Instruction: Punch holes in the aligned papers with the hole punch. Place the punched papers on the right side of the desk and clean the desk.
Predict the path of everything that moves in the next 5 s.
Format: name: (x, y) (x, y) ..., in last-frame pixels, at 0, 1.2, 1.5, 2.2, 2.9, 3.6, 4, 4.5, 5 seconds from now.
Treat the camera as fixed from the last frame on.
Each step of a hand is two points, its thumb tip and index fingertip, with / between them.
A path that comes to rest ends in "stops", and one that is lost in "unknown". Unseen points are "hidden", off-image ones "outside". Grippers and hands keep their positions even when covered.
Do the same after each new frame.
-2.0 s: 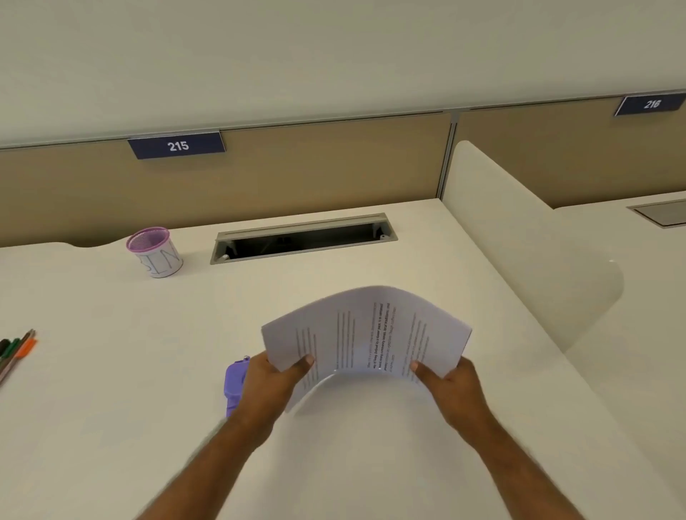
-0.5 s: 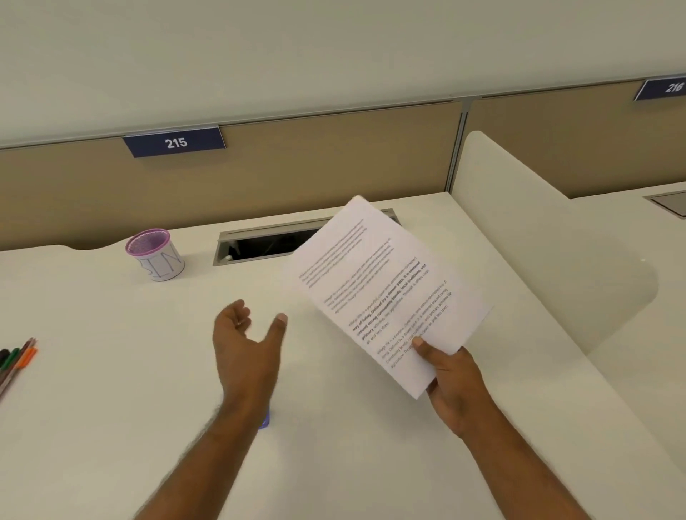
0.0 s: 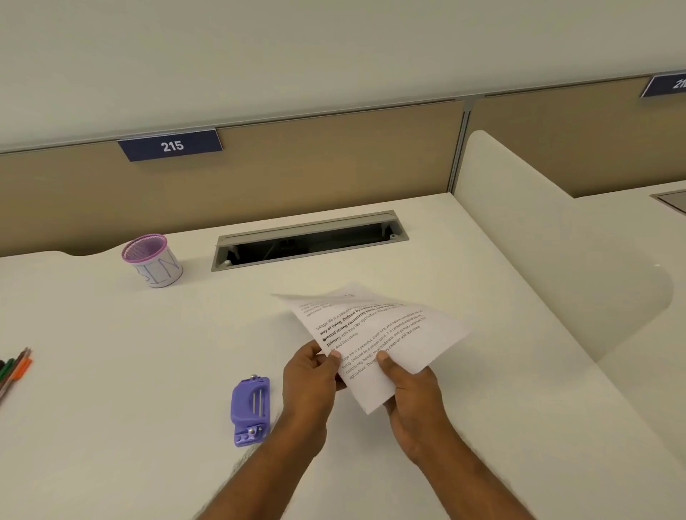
stack of printed papers: (373, 338) (436, 284) (449, 286) (449, 295) (462, 284) stops
purple hole punch: (251, 410) (251, 410) (251, 410) (251, 410) (251, 410) (246, 413) (239, 419) (243, 381) (260, 353)
left hand: (334, 354)/(337, 342) (407, 298)/(415, 291) (424, 298)/(426, 294) (432, 304)/(423, 301) (282, 318)/(269, 303) (202, 388)/(184, 353) (209, 377)/(195, 342) (214, 354)/(203, 322) (216, 352)/(205, 321)
right hand: (376, 354)/(388, 330) (504, 312)/(503, 299) (516, 311)/(514, 298) (511, 314)/(535, 302) (369, 350)/(380, 318) (242, 450)/(244, 367) (230, 456)/(233, 388) (222, 413)/(251, 356) (238, 366)/(265, 345)

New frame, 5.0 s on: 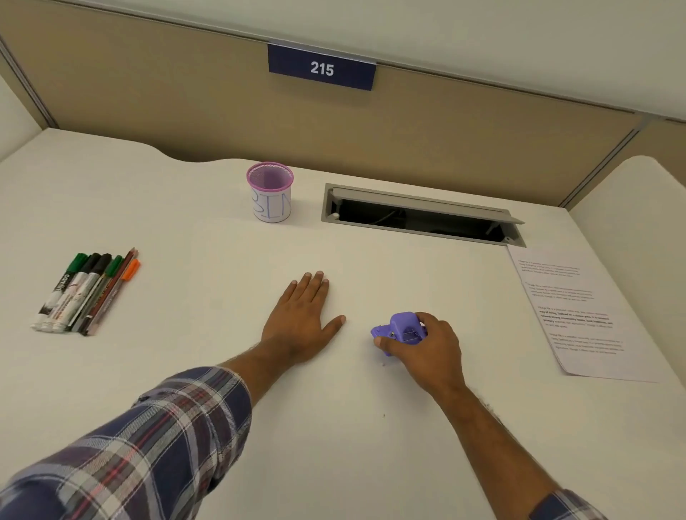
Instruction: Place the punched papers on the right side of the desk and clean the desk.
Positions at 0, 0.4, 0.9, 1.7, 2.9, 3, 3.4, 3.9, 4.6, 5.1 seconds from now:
purple hole punch: (400, 331) (392, 302) (382, 244) (372, 229) stops
left hand: (340, 313)/(324, 275) (339, 312)/(322, 273) (340, 309)/(321, 270) (340, 308)/(320, 268) (341, 310)/(320, 271) (340, 310)/(320, 271) (321, 294)/(306, 263) (304, 275)/(289, 244) stops
right hand: (378, 339)/(401, 324) (367, 305)/(401, 294) (359, 241)/(400, 241) (349, 228)/(392, 223) (385, 363)/(381, 361) (385, 360)/(380, 362) (390, 343)/(385, 348) (359, 272)/(354, 279) (284, 163)/(277, 169) (295, 169)/(277, 160)

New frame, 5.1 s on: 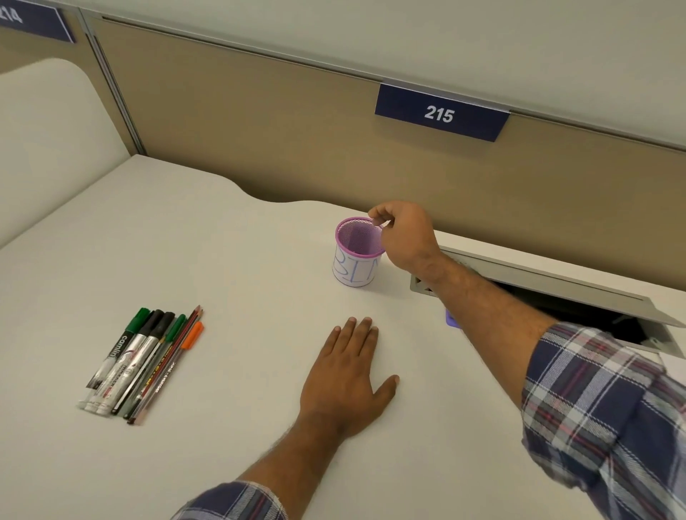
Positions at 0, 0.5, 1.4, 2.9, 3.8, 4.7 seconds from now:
right hand: (394, 232)/(372, 218) (462, 347)/(455, 345) outside outside outside (422, 242)/(422, 258)

